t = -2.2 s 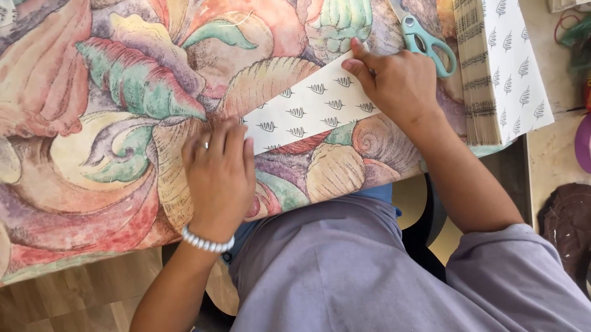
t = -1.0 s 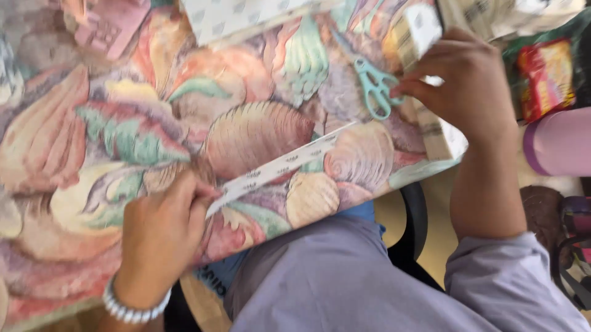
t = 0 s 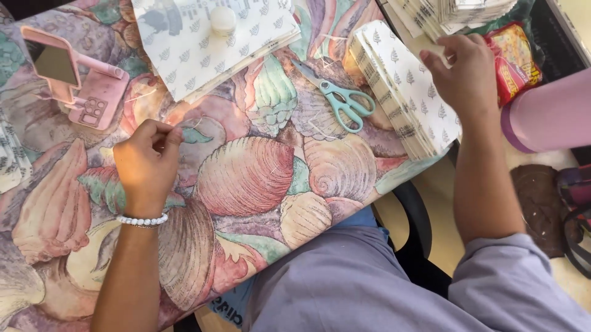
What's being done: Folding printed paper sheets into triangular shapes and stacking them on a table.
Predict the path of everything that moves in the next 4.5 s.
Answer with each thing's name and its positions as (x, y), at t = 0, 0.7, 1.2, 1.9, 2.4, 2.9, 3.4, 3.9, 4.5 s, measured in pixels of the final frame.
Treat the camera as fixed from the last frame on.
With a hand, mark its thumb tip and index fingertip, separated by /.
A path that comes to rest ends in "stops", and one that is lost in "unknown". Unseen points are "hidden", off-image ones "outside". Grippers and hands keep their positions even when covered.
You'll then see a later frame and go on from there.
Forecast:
bunch of printed white paper sheets: hidden hidden hidden (213, 35) (209, 46) (204, 43) (202, 29) (201, 53) (155, 183)
left hand: (179, 130)/(175, 135) (165, 83)/(151, 76) (185, 88)/(184, 89) (170, 88)/(169, 83) (181, 88)/(179, 90) (173, 76)/(163, 86) (111, 11)/(163, 23) (162, 57)/(160, 56) (104, 205)/(100, 195)
right hand: (418, 58)/(432, 47) (215, 60)/(213, 61) (224, 44)/(219, 45) (200, 77)/(196, 59) (205, 71)/(203, 49) (197, 83)/(193, 63) (214, 30)/(220, 38) (230, 29)/(229, 9) (235, 26)/(220, 15)

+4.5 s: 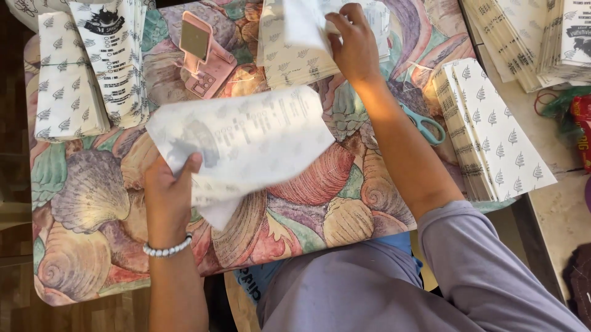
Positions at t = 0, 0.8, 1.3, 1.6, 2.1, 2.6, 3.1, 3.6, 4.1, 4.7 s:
bunch of printed white paper sheets: (238, 148) (284, 175) (315, 160) (317, 176) (312, 164) (308, 166) (318, 170) (319, 169) (320, 180) (336, 179)
left hand: (200, 152)/(197, 145) (231, 178)/(230, 190) (265, 185)/(267, 181) (263, 185)/(265, 180) (250, 182)/(247, 176) (256, 192)/(251, 180) (264, 187)/(270, 174) (258, 189)/(257, 181) (265, 195)/(266, 178) (282, 204)/(278, 188)
right hand: (335, 36)/(326, 24) (386, 109)/(338, 73) (363, 147)/(378, 106) (364, 173)/(372, 118) (369, 149)/(387, 119) (373, 153)/(392, 123) (379, 165)/(401, 125) (369, 164)/(390, 141) (383, 162)/(401, 140) (386, 161)/(401, 152)

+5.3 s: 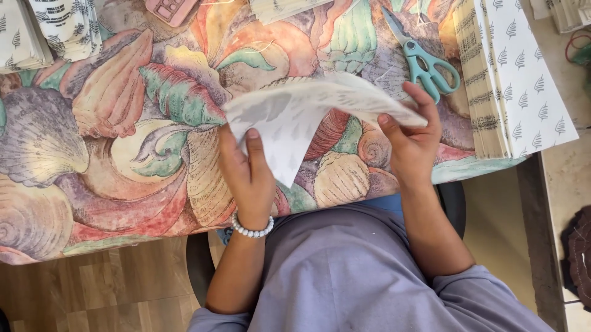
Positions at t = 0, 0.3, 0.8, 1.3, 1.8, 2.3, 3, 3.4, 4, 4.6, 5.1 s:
bunch of printed white paper sheets: (312, 106) (321, 129) (329, 108) (328, 119) (329, 123) (319, 92) (317, 102) (309, 107) (326, 95) (320, 94) (296, 90)
left hand: (246, 133)/(247, 122) (247, 139)/(245, 132) (249, 122)/(253, 122) (255, 126)/(246, 107) (254, 129)/(264, 119) (240, 126)/(246, 118) (231, 129)/(239, 114) (233, 121)/(236, 107) (243, 130)/(249, 118) (239, 121)/(247, 116) (241, 124)/(246, 110)
right hand: (381, 116)/(409, 89) (393, 117)/(416, 95) (397, 114)/(422, 99) (394, 110)/(417, 95) (387, 116)/(415, 90) (380, 111)/(413, 82) (385, 108)/(420, 76) (386, 108)/(417, 79) (384, 114)/(411, 89) (397, 99)/(458, 50) (329, 55)/(328, 49)

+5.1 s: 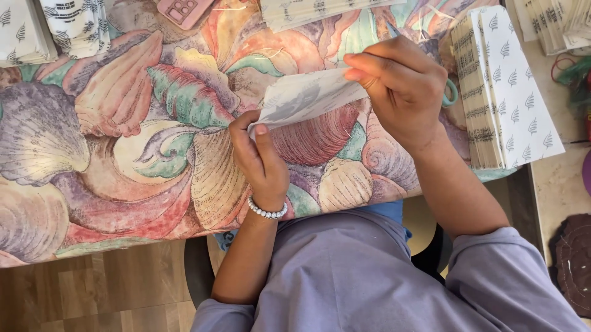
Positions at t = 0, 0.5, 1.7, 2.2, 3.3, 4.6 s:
bunch of printed white paper sheets: (314, 96) (301, 151) (310, 147) (309, 144) (315, 127) (331, 118)
left hand: (257, 127)/(261, 114) (257, 166)/(263, 184) (248, 110)/(250, 112) (241, 113)/(249, 111) (259, 116)/(261, 113) (259, 139)/(258, 133)
right hand: (349, 65)/(348, 59) (340, 106)/(339, 108) (292, 104)/(293, 108) (298, 103)/(289, 107) (377, 132)/(362, 64) (384, 124)/(406, 107)

